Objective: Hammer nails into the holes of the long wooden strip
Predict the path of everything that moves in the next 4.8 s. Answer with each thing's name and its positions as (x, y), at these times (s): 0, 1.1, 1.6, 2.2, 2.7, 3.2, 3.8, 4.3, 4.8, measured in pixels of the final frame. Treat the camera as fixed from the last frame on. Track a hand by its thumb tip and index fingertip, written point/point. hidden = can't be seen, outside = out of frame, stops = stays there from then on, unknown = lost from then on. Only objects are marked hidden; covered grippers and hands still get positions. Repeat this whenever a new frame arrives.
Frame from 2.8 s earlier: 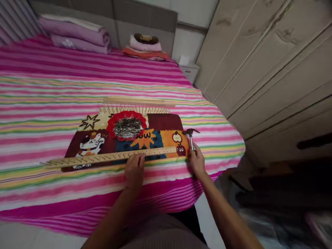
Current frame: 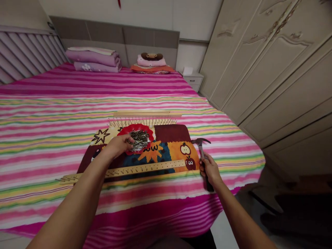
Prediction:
claw hammer: (203, 157) (204, 157) (204, 157) (204, 157) (201, 160) (175, 176) (190, 157) (203, 160) (203, 159)
long wooden strip with holes: (126, 171) (126, 171) (126, 171) (123, 172) (120, 173) (117, 174) (116, 173) (127, 173) (118, 174)
small metal nail: (133, 143) (156, 162) (157, 163) (157, 164) (158, 165) (157, 166) (157, 166) hidden hidden
left hand: (134, 146)/(133, 143) (156, 162)/(154, 162) (157, 164)/(157, 165) (157, 165)/(156, 167) (157, 167)/(157, 169) (156, 167)/(157, 171) (157, 167)/(157, 170) (153, 172)/(157, 167) (142, 173)/(148, 170)
right hand: (202, 158)/(201, 153) (203, 159)/(202, 153) (203, 159)/(202, 152) (204, 160)/(202, 152) (202, 169)/(200, 157) (184, 190)/(176, 172) (195, 169)/(191, 156) (200, 161)/(201, 154) (201, 161)/(201, 154)

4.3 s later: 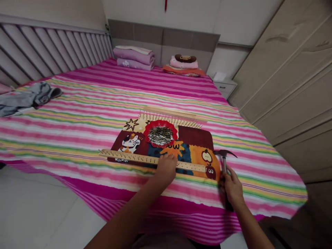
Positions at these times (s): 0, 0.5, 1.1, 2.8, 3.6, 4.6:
long wooden strip with holes: (151, 160) (143, 159) (135, 156) stops
left hand: (172, 167)/(176, 164) (162, 164)/(167, 164) (153, 141)/(155, 140) (168, 157)/(164, 153) (165, 160)/(166, 161) (165, 161)/(165, 163)

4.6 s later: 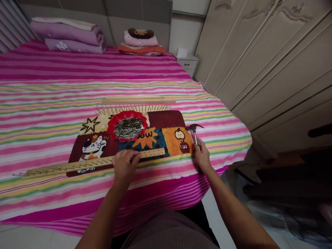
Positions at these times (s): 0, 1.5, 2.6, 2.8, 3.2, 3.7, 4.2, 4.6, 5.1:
claw hammer: (196, 141) (169, 149) (191, 143) stops
small metal nail: hidden hidden hidden hidden (119, 129) (129, 141) (141, 149) (143, 152) (145, 152)
left hand: (138, 154)/(140, 156) (138, 156)/(140, 158) (126, 136)/(129, 137) (125, 136)/(127, 138) (121, 132)/(120, 134) (132, 141)/(128, 142) (142, 150)/(140, 150) (144, 153)/(143, 154) (145, 153)/(144, 155)
right hand: (196, 145)/(195, 137) (174, 158)/(168, 145) (190, 142)/(191, 139) stops

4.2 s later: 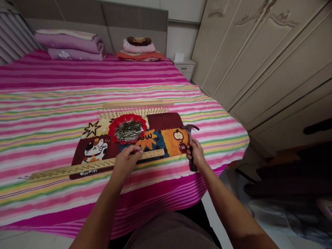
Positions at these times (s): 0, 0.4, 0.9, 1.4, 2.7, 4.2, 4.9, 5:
claw hammer: (190, 142) (191, 142) (190, 142) (166, 158) (190, 141) stops
small metal nail: (142, 149) (144, 153) (145, 153) (146, 155) hidden hidden hidden hidden
small metal nail: hidden hidden hidden hidden hidden (127, 136) (148, 150) (149, 150)
left hand: (142, 151)/(140, 151) (144, 154)/(144, 155) (145, 154)/(145, 156) (144, 156)/(145, 159) (137, 154)/(143, 152) (126, 138)/(128, 136) (149, 151)/(148, 151) (150, 152)/(149, 153)
right hand: (190, 142)/(190, 139) (190, 142)/(190, 138) (189, 142)/(189, 137) (175, 167)/(167, 155) (188, 140)/(188, 137) stops

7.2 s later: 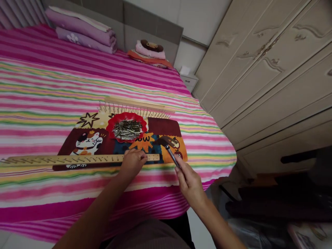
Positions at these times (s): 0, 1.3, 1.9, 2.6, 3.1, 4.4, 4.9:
claw hammer: (174, 158) (188, 153) (189, 152) (189, 152) (189, 152) (189, 152) (185, 154)
long wooden strip with holes: (84, 159) (91, 158) (91, 158) (91, 158) (91, 158) (91, 159) (87, 159)
small metal nail: hidden (126, 128) (141, 144) (151, 153) stops
left hand: (146, 158)/(146, 161) (128, 132)/(127, 130) (144, 146)/(141, 145) (152, 155)/(150, 154) (151, 155)/(151, 156) (151, 156)/(150, 159) (149, 157)/(149, 159)
right hand: (178, 169)/(173, 155) (187, 152)/(187, 147) (188, 153)/(187, 148) (188, 153)/(188, 147) (188, 153)/(188, 148) (189, 154)/(188, 148) (185, 162)/(184, 152)

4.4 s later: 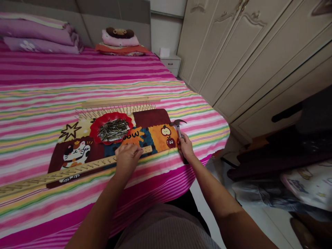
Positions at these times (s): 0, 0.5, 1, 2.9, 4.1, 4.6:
claw hammer: (180, 136) (174, 140) (155, 157) (181, 138) stops
long wooden strip with holes: (77, 169) (73, 170) (66, 174) (54, 178) stops
small metal nail: hidden hidden hidden hidden (118, 123) (108, 125)
left hand: (141, 150)/(142, 153) (140, 151)/(141, 154) (140, 152)/(140, 154) (110, 160)/(117, 158) (118, 125)/(118, 127) (107, 125)/(108, 125)
right hand: (180, 138)/(179, 133) (176, 147)/(173, 137) (164, 166)/(155, 155) (178, 137)/(179, 133) stops

